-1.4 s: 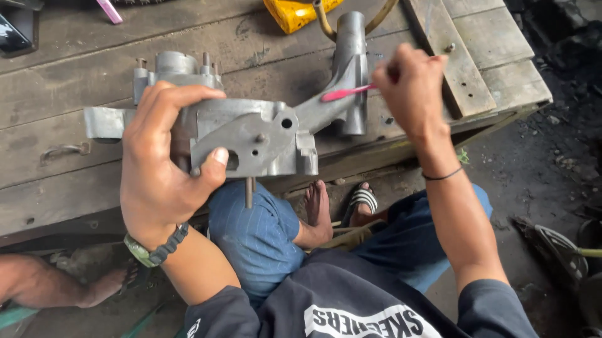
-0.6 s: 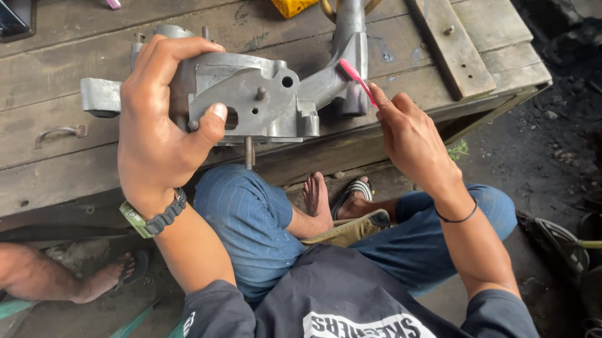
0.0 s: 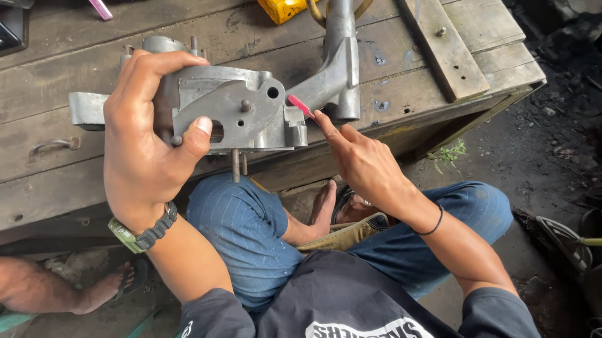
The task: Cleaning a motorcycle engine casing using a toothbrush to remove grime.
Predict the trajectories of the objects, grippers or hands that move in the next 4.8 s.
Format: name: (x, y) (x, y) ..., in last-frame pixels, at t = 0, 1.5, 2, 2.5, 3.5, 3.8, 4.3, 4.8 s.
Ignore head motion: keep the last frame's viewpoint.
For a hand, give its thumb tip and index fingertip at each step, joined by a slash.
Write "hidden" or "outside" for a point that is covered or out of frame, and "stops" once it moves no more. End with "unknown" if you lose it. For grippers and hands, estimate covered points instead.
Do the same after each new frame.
pink toothbrush: (305, 109) (294, 109) (337, 81) (332, 84) (319, 90) (300, 106) (333, 78) (333, 80)
right hand: (347, 141)/(326, 105) (344, 151)/(318, 113) (371, 126)/(347, 86) (367, 131)/(346, 88) (360, 132)/(334, 93) (353, 144)/(326, 106) (367, 122)/(344, 85) (366, 118)/(347, 84)

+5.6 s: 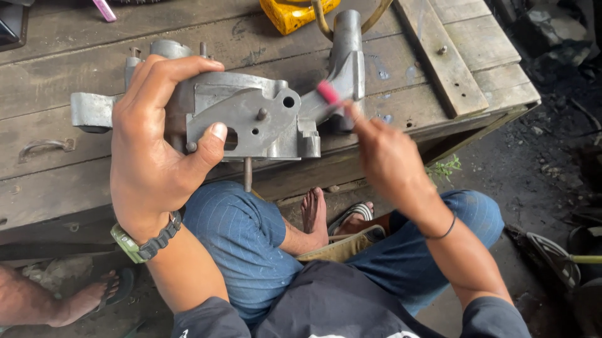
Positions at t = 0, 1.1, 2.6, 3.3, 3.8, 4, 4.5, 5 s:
pink toothbrush: (334, 98) (335, 89) (312, 111) (331, 94) (301, 120) (346, 82) (308, 118) (316, 110)
left hand: (226, 122)/(217, 72) (280, 124)/(279, 84) (238, 110)/(268, 90) (236, 110)/(266, 91) (237, 110)/(266, 93) (236, 111)/(266, 94) (232, 115)/(263, 96) (225, 128)/(264, 97)
right hand: (373, 136)/(349, 101) (369, 132)/(349, 94) (359, 147)/(331, 105) (369, 137)/(346, 95) (351, 154)/(324, 117) (375, 129)/(357, 91) (359, 154)/(329, 116) (360, 145)/(334, 107)

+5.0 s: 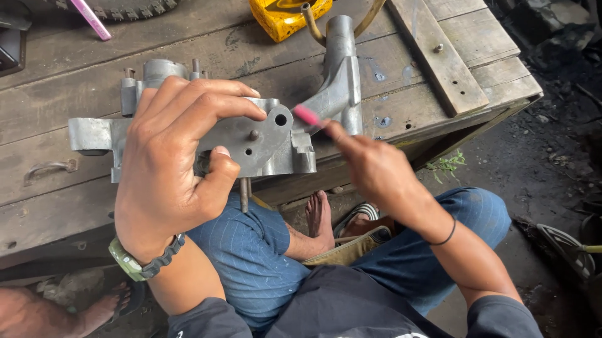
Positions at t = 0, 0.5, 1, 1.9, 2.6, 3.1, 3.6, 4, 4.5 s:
pink toothbrush: (313, 119) (352, 85) (311, 123) (326, 102) (328, 108) (330, 106) (334, 104) (331, 107) (338, 109)
grey metal engine casing: (228, 124) (225, 127) (219, 128) (222, 124) (221, 128) (220, 130) (224, 133) stops
right hand: (359, 152)/(331, 115) (377, 127)/(360, 92) (359, 155)/(329, 117) (363, 143)/(339, 106) (361, 143)/(342, 109) (358, 140)/(344, 111) (357, 138)/(346, 108) (350, 136)/(343, 110) (358, 139)/(347, 111)

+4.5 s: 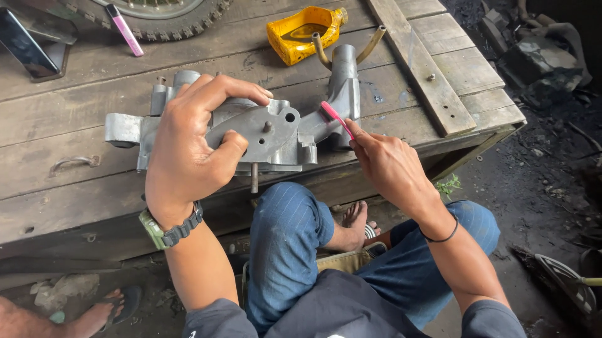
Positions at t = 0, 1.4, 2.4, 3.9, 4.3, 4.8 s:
pink toothbrush: (339, 118) (328, 126) (339, 122) (345, 112) (348, 109) (332, 124)
left hand: (229, 139)/(262, 106) (235, 135)/(262, 107) (229, 142)/(259, 108) (231, 138)/(259, 108) (239, 128)/(260, 107) (241, 126)/(260, 108)
right hand: (356, 145)/(347, 121) (346, 155)/(346, 144) (358, 154)/(350, 133) (359, 140)/(354, 127) (358, 139)/(358, 134) (351, 150)/(349, 136)

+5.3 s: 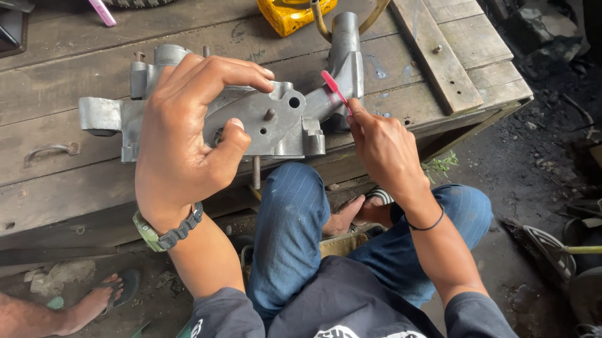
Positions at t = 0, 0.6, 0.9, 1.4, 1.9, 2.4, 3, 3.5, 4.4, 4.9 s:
pink toothbrush: (337, 90) (336, 91) (337, 91) (334, 94) (314, 117) (359, 93) (340, 104) (325, 114) (356, 90) (303, 121)
grey metal engine casing: (239, 107) (242, 108) (239, 110) (240, 109) (244, 104) (244, 104) (247, 100) stops
right hand: (352, 121)/(352, 107) (351, 119)/(350, 106) (350, 118)/(352, 110) (348, 128)/(349, 113) (337, 147)/(333, 129) (367, 130)/(363, 118) (357, 131)/(352, 118) (347, 141)/(345, 130) (364, 126)/(361, 109) (331, 153)/(326, 131)

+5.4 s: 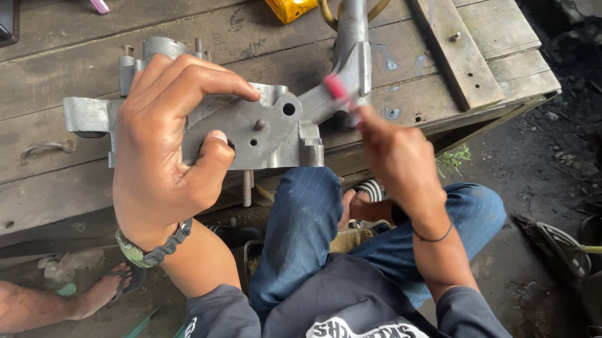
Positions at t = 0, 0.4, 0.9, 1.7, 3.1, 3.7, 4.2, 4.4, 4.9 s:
pink toothbrush: (342, 96) (353, 87) (327, 106) (322, 112) (341, 94) (324, 117) (324, 117) (342, 102) hidden
grey metal engine casing: (230, 111) (231, 112) (230, 109) (231, 108) (227, 113) (222, 114) (206, 103) (203, 105) (211, 97)
left hand: (215, 140)/(247, 104) (214, 140)/(247, 103) (216, 137)/(248, 101) (217, 129)/(248, 102) (215, 142)/(249, 105) (210, 146)/(247, 104) (212, 131)/(249, 100) (209, 137)/(246, 102) (211, 122)/(248, 97)
right hand: (363, 136)/(355, 116) (366, 127)/(359, 109) (354, 139)/(346, 120) (353, 144)/(344, 121) (359, 135)/(354, 114) (350, 149)/(341, 131) (353, 147)/(344, 125) (367, 134)/(356, 116) (342, 156)/(331, 145)

